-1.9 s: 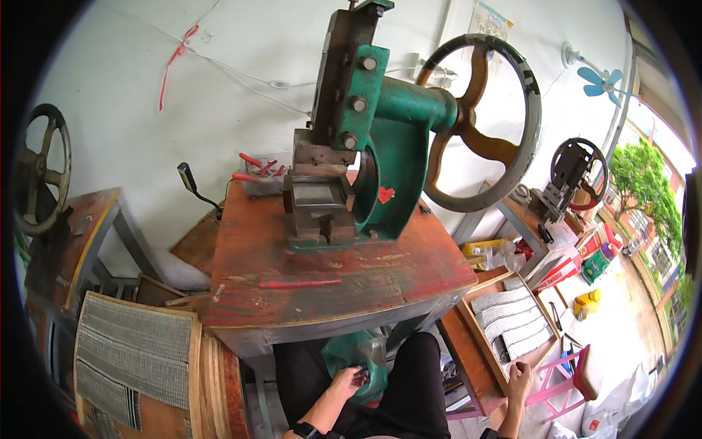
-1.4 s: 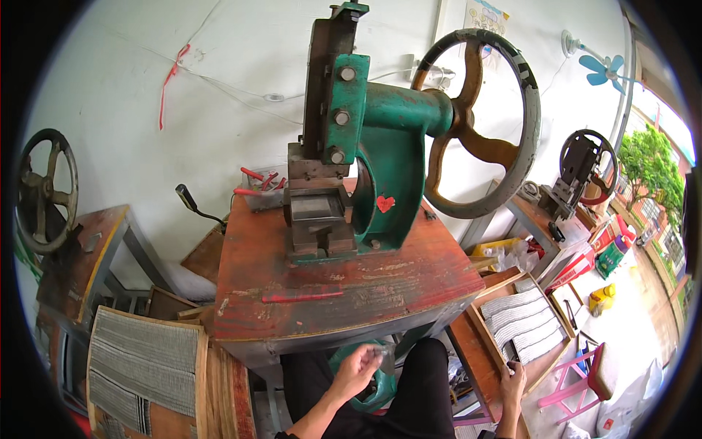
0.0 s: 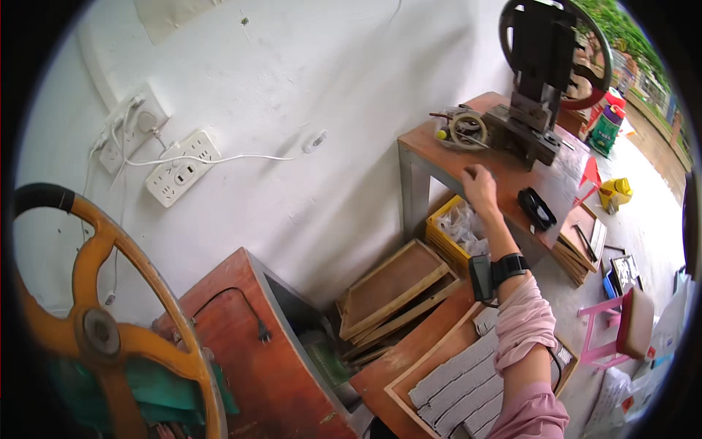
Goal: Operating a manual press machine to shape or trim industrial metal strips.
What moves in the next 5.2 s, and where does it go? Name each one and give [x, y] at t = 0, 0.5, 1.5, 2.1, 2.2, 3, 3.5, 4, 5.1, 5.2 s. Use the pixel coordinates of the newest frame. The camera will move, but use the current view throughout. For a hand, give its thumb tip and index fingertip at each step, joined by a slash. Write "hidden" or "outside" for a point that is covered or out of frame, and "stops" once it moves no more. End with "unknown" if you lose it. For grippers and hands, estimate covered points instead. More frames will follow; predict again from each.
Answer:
roll of cream tape: [468, 131] [474, 136] [349, 288] outside outside outside outside outside stops
left hand: [187, 412]/[167, 405] [188, 405]/[165, 396] [191, 430]/[168, 423] outside outside outside outside outside outside outside
right hand: [464, 170]/[466, 168] [479, 135]/[487, 137] [378, 258]/[365, 250] outside outside outside outside outside outside outside

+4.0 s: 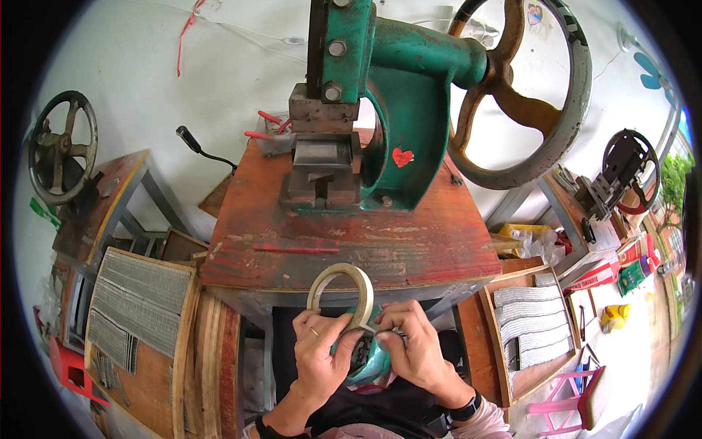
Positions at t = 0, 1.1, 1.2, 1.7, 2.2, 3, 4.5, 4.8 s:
roll of cream tape: [340, 297] [327, 299] [332, 303] [305, 279] [288, 276] [202, 154] [235, 166] [235, 166]
short strip of white tape: hidden [364, 327] [365, 325] [343, 322] [327, 325] [403, 301] [315, 227] [326, 222]
left hand: [360, 329]/[353, 318] [337, 330]/[333, 313] [337, 332]/[335, 313] [316, 313]/[319, 291] [301, 312]/[300, 290] [209, 170]/[209, 155] [308, 229]/[317, 227] [329, 256]/[320, 216]
right hand: [376, 332]/[384, 316] [388, 329]/[393, 324] [390, 327]/[394, 321] [366, 335]/[371, 331] [354, 337]/[357, 333] [430, 298]/[430, 302] [354, 275]/[362, 259] [334, 258]/[345, 233]

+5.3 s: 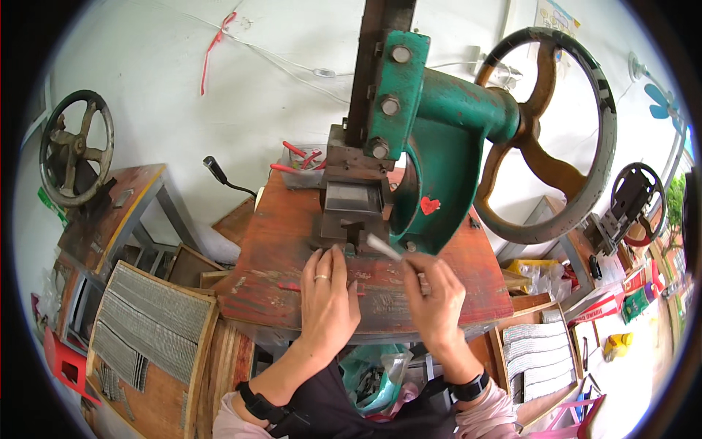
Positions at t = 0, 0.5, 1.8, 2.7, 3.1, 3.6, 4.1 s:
short strip of white tape: [385, 248] [378, 197] [377, 198] [379, 195] [380, 193] [380, 194] [376, 199]
left hand: [351, 284]/[340, 249] [374, 227]/[360, 199] [371, 226]/[363, 192] [371, 214]/[375, 190] unknown
right hand: [405, 268]/[409, 260] [393, 216]/[390, 202] [388, 224]/[385, 214] [387, 225]/[384, 211] stops

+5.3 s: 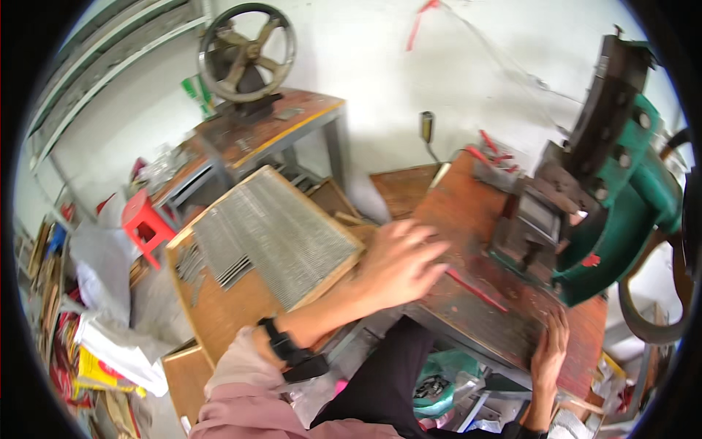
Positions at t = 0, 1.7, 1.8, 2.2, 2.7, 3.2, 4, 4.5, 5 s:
large yellow-spoked press handwheel: [671, 236] [671, 236] [671, 236] [671, 236] [671, 236] [671, 236] [671, 236] [676, 231] [676, 221]
flat red bar: [475, 290] [475, 290] [475, 290] [475, 290] [475, 290] [475, 290] [523, 213] [523, 216] [515, 212]
bundle of metal strips: hidden [329, 301] [358, 306] [490, 321] [502, 302] [527, 207] [539, 203] stops
left hand: [433, 264]/[435, 243] [315, 318]/[318, 294] [344, 323]/[349, 297] [464, 325]/[476, 306] [469, 310]/[497, 270] [502, 196]/[507, 146] [502, 201]/[499, 178] [511, 211]/[498, 184] [504, 208]/[474, 169]
right hand: [547, 331]/[550, 314] [542, 332]/[547, 327] [540, 333]/[547, 326] [487, 335]/[511, 295] [501, 322]/[530, 285] [542, 222]/[573, 200] [612, 295]/[631, 268] unknown

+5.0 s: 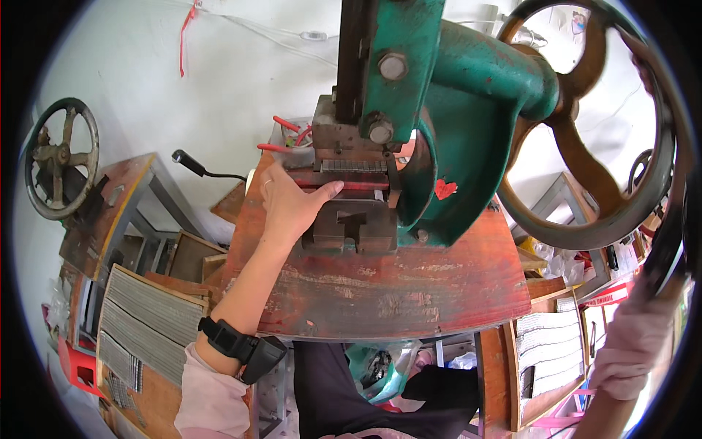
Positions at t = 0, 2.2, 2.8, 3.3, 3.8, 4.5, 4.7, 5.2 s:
large yellow-spoked press handwheel: [573, 104] [584, 113] [583, 114] [587, 113] [591, 112] [583, 120] stops
flat red bar: [343, 185] [353, 185] [355, 187] [319, 284] stops
bundle of metal strips: [353, 167] [353, 167] [353, 167] [353, 167] [365, 174] [388, 400] outside outside
left hand: [333, 185]/[287, 159] [349, 183]/[281, 159] [336, 193]/[318, 172] [325, 242]/[301, 192] [359, 191]/[335, 165] [367, 384]/[351, 386] [377, 413]/[366, 417] [381, 430]/outside
right hand: [555, 49]/[567, 92] [652, 186]/[644, 199] [645, 86]/[653, 111] unknown

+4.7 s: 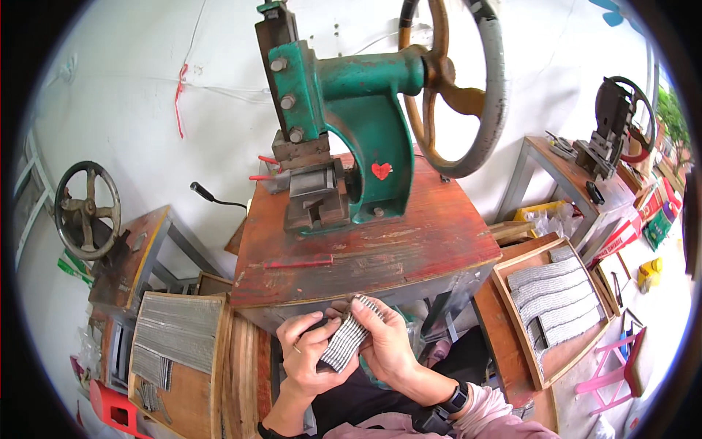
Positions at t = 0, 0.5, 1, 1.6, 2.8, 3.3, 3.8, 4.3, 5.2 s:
bundle of metal strips: [349, 334] [355, 375] [366, 354] [400, 328] hidden hidden hidden hidden hidden
bundle of metal strips: hidden hidden hidden hidden [168, 375] [175, 376] [290, 305] [348, 276] [312, 180]
left hand: [351, 346]/[332, 338] [362, 368]/[340, 365] [372, 366]/[343, 354] [385, 357]/[369, 344] [176, 384]/[162, 377] [183, 389]/[173, 385] [283, 325]/[275, 303] [337, 293]/[327, 260] [288, 212]/[271, 194]
right hand: [357, 302]/[350, 299] [376, 325]/[355, 317] [348, 362]/[360, 332] [394, 334]/[402, 322] [384, 352]/[385, 344] [390, 351]/[389, 342] [391, 299]/[389, 274] [361, 284]/[356, 256] [333, 178]/[343, 146]

